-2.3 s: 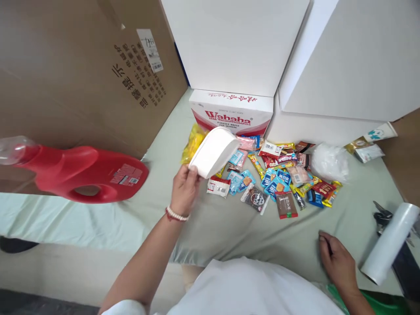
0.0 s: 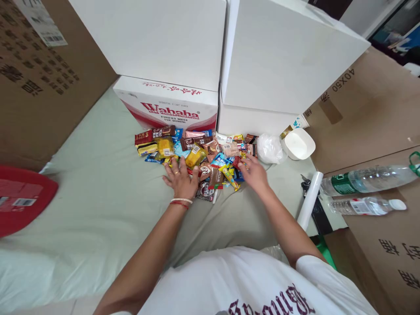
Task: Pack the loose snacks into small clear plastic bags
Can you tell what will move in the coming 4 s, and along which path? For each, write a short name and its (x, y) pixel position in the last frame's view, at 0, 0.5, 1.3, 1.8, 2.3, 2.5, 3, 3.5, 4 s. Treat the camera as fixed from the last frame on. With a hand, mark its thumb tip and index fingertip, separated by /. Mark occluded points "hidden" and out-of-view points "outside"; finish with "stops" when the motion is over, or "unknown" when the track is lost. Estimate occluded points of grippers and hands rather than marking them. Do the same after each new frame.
small clear plastic bag: hidden hidden (213, 212) (214, 210) (216, 211) (224, 204) (227, 207) (220, 211) (217, 207)
left hand: (197, 167)/(184, 157) (160, 228)/(157, 223) (201, 204)/(198, 212) (212, 213)/(210, 213) (205, 216)/(202, 218) (191, 220)/(188, 223) (228, 229)/(221, 218) (201, 209)/(199, 210) (199, 208)/(199, 208)
right hand: (242, 162)/(241, 159) (285, 147)/(283, 146) (240, 201)/(243, 202) (217, 220)/(219, 219) (228, 208)/(229, 207) (242, 195)/(246, 195) (235, 202)/(242, 201) (244, 191)/(247, 190) (236, 206)/(235, 202)

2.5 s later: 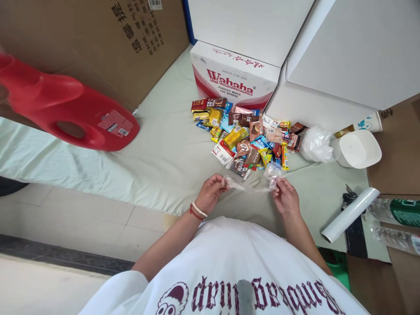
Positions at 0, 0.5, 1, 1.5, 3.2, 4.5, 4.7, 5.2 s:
small clear plastic bag: (257, 181) (262, 184) (255, 184) (254, 180) (250, 190) (243, 200) (240, 201) (242, 197)
left hand: (227, 183)/(222, 185) (260, 201)/(254, 191) (241, 175)/(235, 178) (239, 174)/(236, 176) (211, 189)/(203, 174) (213, 203)/(215, 187) (216, 203)/(217, 188) (217, 212)/(217, 182)
right hand: (276, 179)/(278, 182) (272, 181)/(276, 183) (285, 173)/(285, 174) (274, 184)/(270, 182) (287, 176)/(291, 174) (281, 218)/(273, 214) (262, 205)/(253, 194) (270, 188)/(263, 184)

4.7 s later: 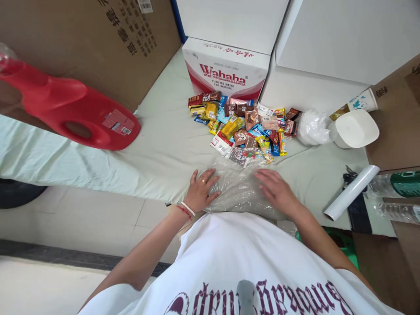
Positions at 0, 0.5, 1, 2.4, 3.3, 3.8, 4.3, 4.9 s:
small clear plastic bag: (241, 185) (243, 182) (236, 180) (236, 180) (236, 180) (231, 181) (233, 170) (230, 174)
brown snack packet with red ends: hidden (250, 146) (267, 139) (236, 180) hidden hidden hidden hidden
dark snack packet with white edges: (239, 156) (239, 156) (239, 156) (277, 141) (235, 180) (235, 178) stops
left hand: (219, 191)/(219, 178) (221, 199)/(218, 172) (220, 205)/(215, 172) (219, 191)/(212, 169) (204, 195)/(216, 187) (201, 199)/(207, 201) (209, 167)/(206, 159) (211, 168)/(211, 167)
right hand: (262, 187)/(254, 177) (270, 171)/(262, 168) (272, 133)/(275, 135) (279, 141)/(282, 142) (238, 170)/(237, 166) (256, 198)/(255, 199) (252, 158)/(252, 158) (234, 165)/(233, 165)

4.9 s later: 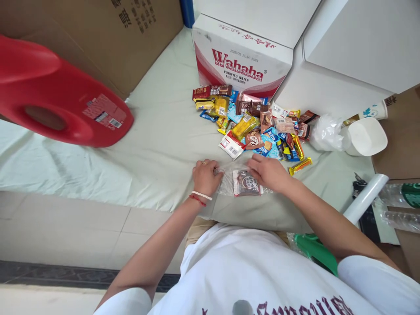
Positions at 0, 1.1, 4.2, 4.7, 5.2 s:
small clear plastic bag: (241, 179) (259, 188) hidden (360, 129) (360, 129)
small clear plastic bag: hidden hidden hidden (267, 193) (247, 198)
left hand: (220, 172)/(219, 171) (251, 188)/(254, 183) (232, 202)/(239, 200) (266, 185)/(261, 184) (232, 182)/(229, 182)
right hand: (249, 170)/(246, 170) (271, 187)/(271, 187) unknown

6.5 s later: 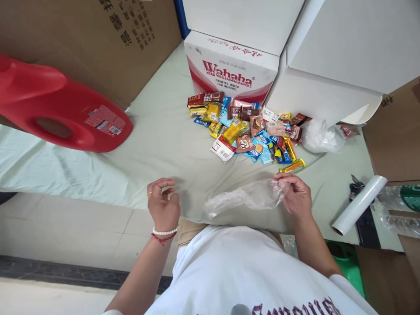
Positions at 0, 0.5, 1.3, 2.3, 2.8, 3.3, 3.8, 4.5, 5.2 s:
small clear plastic bag: (246, 198) (261, 192) (264, 190) (259, 197) (256, 197) (234, 186) (252, 183) (241, 188) (218, 199)
light brown cookie packet: (244, 144) (244, 144) (244, 144) (244, 144) (244, 144) (244, 144) (244, 144) (244, 144) (268, 138)
left hand: (177, 190)/(176, 185) (271, 207)/(267, 193) (257, 180)/(246, 186) (247, 192)/(240, 200) (245, 185)/(240, 194) (203, 175)/(201, 183) (226, 188)/(229, 174) (221, 210)/(217, 180) (220, 200)/(217, 178)
right hand: (280, 183)/(280, 182) (279, 182)/(281, 179) (270, 183)/(271, 187) (275, 209)/(272, 209) (262, 195)/(263, 204) (264, 181)/(264, 187) (274, 173)/(274, 174) (274, 182)/(269, 182) (268, 140)/(270, 130)

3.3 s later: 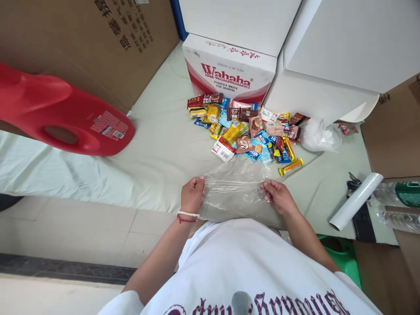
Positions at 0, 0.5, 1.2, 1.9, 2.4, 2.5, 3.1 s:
small clear plastic bag: (234, 191) (251, 186) (241, 191) (220, 202) (220, 202) (220, 202) (225, 201)
light brown cookie packet: (244, 144) (244, 144) (244, 144) (267, 139) (235, 184) (239, 183) (243, 180)
left hand: (204, 177)/(204, 185) (227, 189)/(230, 175) (223, 209)/(219, 181) (222, 200)/(219, 179) (210, 192)/(211, 175) (204, 198)/(212, 186) (212, 217)/(214, 213)
right hand: (263, 182)/(263, 187) (273, 174)/(274, 174) (273, 182)/(268, 182) (267, 141)/(269, 131) (238, 188)/(228, 178) (247, 198)/(240, 187) (262, 204)/(257, 203)

